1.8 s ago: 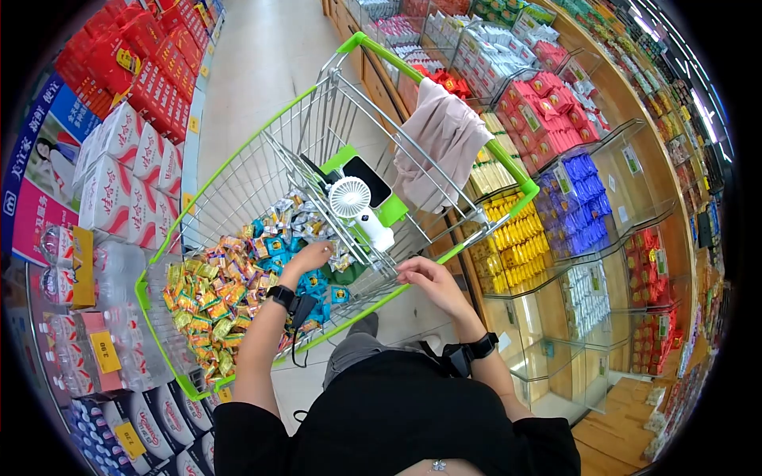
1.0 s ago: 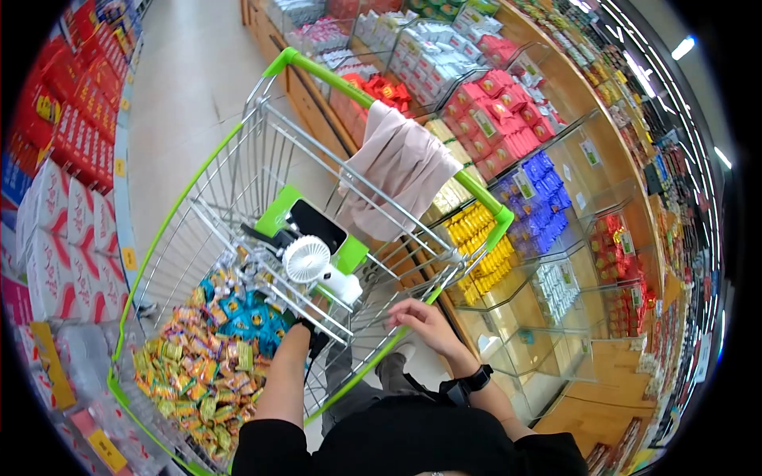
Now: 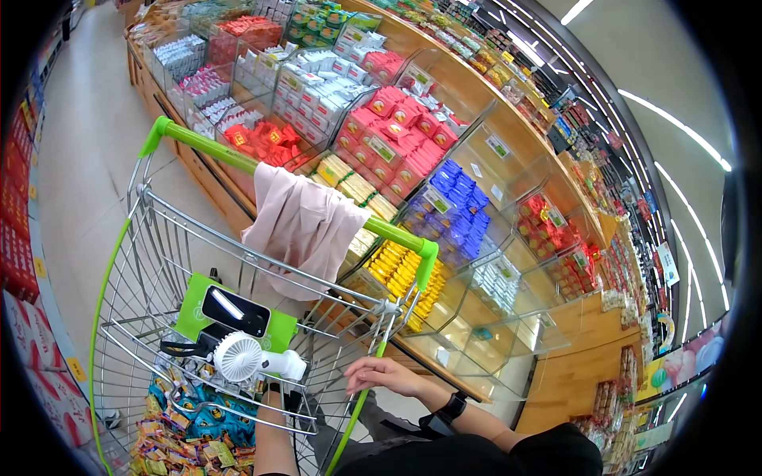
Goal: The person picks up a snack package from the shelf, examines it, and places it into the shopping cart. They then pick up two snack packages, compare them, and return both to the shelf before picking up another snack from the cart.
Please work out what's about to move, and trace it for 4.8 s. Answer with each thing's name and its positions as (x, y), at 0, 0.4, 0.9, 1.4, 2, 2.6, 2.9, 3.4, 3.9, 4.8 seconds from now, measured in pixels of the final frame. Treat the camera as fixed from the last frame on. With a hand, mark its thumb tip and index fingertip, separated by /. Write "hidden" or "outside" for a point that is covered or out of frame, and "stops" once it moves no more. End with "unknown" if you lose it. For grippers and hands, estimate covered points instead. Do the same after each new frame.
white and yellow snack packet: hidden hidden hidden (204, 406) (288, 474) (388, 436) (404, 428) (427, 423) (409, 422) (365, 418)
left hand: (293, 357)/(294, 358) (290, 365)/(291, 366) (266, 384)/(271, 383) (210, 415)/(205, 407) outside (397, 450)/(401, 440) (410, 444)/(416, 440) (408, 468)/(423, 463) (272, 452)/(264, 443) (241, 376)/(237, 382)
right hand: (362, 370)/(347, 372) (361, 370)/(347, 372) (360, 371)/(347, 373) (360, 375)/(347, 377) (356, 388)/(346, 387) (425, 425)/(383, 419) (435, 427)/(394, 419) (436, 425)/(398, 417) (414, 423)/(379, 414) (370, 422)/(336, 404)

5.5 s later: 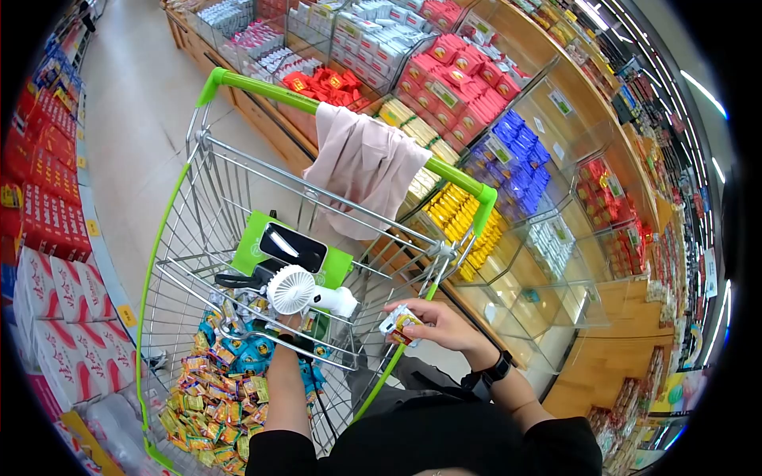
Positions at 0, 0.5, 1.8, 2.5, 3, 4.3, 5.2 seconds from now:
white and yellow snack packet: (402, 325) (422, 312) (556, 367) (561, 360) (555, 351) stops
white and yellow snack packet: hidden hidden (341, 426) (505, 386) (522, 371) (535, 362) (539, 364)
left hand: (298, 305)/(298, 308) (292, 315)/(294, 318) (354, 437)/(295, 416) (488, 406)/(491, 376) (507, 395)/(501, 382) (520, 380)/(519, 373) (528, 379)/(526, 370)
right hand: (407, 328)/(387, 306) (424, 336)/(413, 275) (549, 382)/(560, 354) (557, 375)/(565, 345) (555, 366)/(556, 333) (558, 361)/(556, 335) (560, 361)/(554, 335)

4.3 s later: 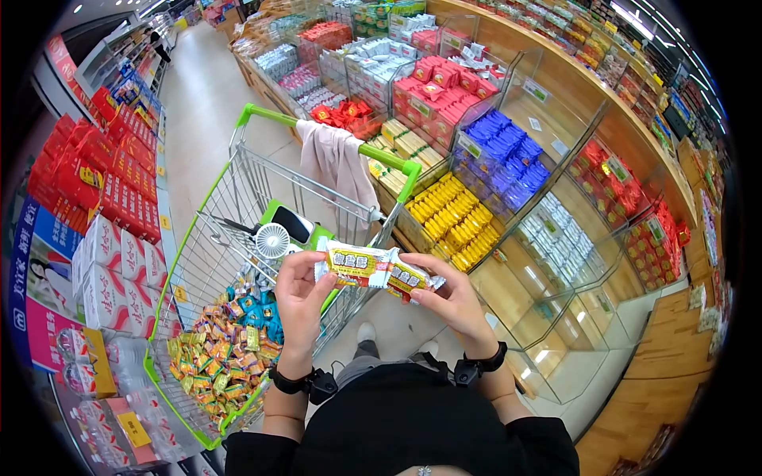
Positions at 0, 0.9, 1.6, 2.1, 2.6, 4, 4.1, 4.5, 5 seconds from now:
white and yellow snack packet: (408, 278) (415, 283) (427, 286) (458, 290) (531, 312) (599, 302) (597, 291) (601, 243) (620, 172)
white and yellow snack packet: (355, 264) (367, 273) (383, 275) (419, 279) (496, 295) (606, 297) (604, 286) (608, 238) (625, 171)
left hand: (333, 273)/(321, 254) (348, 281)/(336, 261) (363, 283)/(350, 261) (398, 287)/(385, 266) (480, 300)/(475, 280) (588, 297)/(603, 274) (587, 289)/(601, 266) (592, 239)/(605, 217) (616, 171)/(624, 160)
right hand: (413, 292)/(404, 257) (418, 294)/(409, 261) (428, 295)/(420, 261) (457, 305)/(452, 268) (526, 327)/(530, 288) (596, 311)/(615, 289) (595, 301)/(613, 279) (600, 253)/(612, 234) (619, 185)/(625, 174)

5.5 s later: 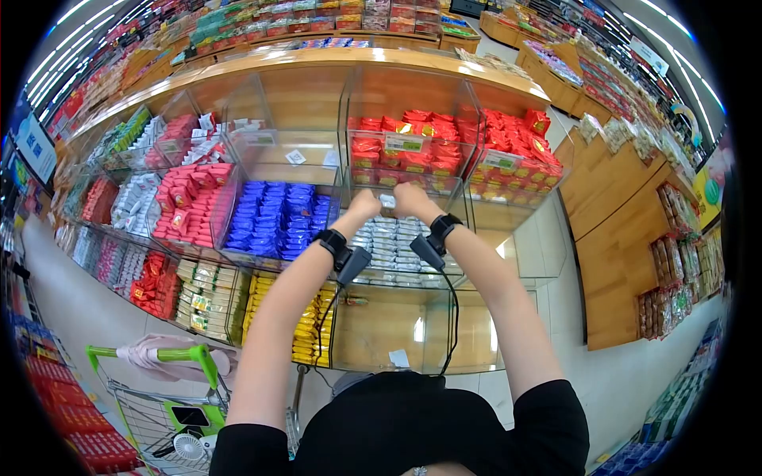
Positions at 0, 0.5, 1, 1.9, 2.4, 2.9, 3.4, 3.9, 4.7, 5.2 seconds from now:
left hand: (378, 200)/(374, 199) (378, 225)/(380, 227) (371, 213)/(373, 218) (370, 216)/(366, 207) (373, 219)/(365, 213) (382, 219)/(376, 211) (382, 256)/(390, 244) (352, 340)/(361, 333) (315, 435)/(313, 428) (282, 465)/(279, 457)
right hand: (395, 210)/(399, 199) (384, 213)/(382, 207) (368, 214)/(362, 205) (373, 218)/(367, 210) (385, 217)/(376, 208) (401, 219)/(396, 216) (435, 256)/(429, 245) (444, 334)/(438, 327) (378, 406)/(371, 403) (314, 437)/(305, 435)

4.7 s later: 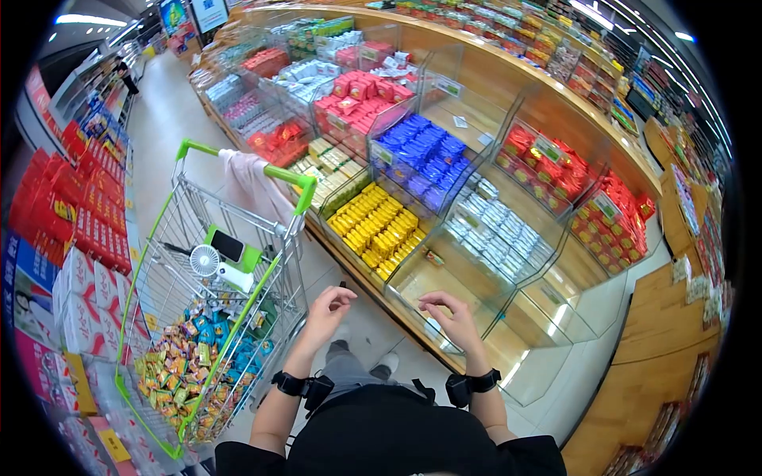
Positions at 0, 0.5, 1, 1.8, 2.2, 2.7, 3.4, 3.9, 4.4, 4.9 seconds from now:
white and yellow snack packet: hidden hidden hidden hidden hidden hidden hidden hidden (180, 301) (147, 294)
left hand: (346, 305)/(353, 295) (290, 311)/(299, 299) (222, 323)/(225, 306) (201, 302)/(208, 308) (213, 300)/(218, 303) (221, 294)/(223, 295) (215, 290)/(219, 290) (221, 297)/(223, 297) (182, 306)/(186, 302) (137, 328)/(146, 314)
right hand: (427, 304)/(424, 298) (355, 294)/(349, 288) (275, 297)/(265, 293) (217, 285)/(212, 281) (214, 277)/(209, 274) (220, 277)/(217, 273) (221, 276)/(218, 273) (214, 274)/(210, 271) (196, 270)/(192, 269) (177, 282)/(167, 273)

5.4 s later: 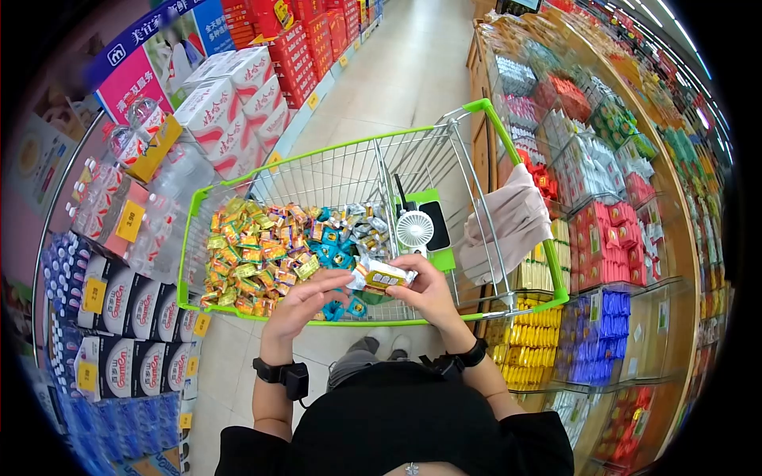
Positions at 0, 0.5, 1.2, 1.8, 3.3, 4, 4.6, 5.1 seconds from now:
white and yellow snack packet: (381, 277) (414, 268) (440, 261) (458, 269) (468, 294) (479, 317) (511, 374) (533, 421)
white and yellow snack packet: hidden hidden hidden hidden hidden (316, 202) (444, 272) (519, 361)
left hand: (321, 289)/(349, 278) (346, 246)/(356, 245) (367, 229)/(367, 235) (381, 229)/(383, 226) (361, 227)/(359, 226) (305, 190)/(306, 191) (428, 258)/(429, 238) (513, 351)/(519, 327)
right hand: (389, 291)/(392, 256) (417, 279)/(424, 254) (440, 270)/(451, 252) (454, 278)/(469, 263) (462, 303)/(481, 293) (475, 327)/(491, 312) (510, 384)/(525, 368) (525, 427)/(554, 413)

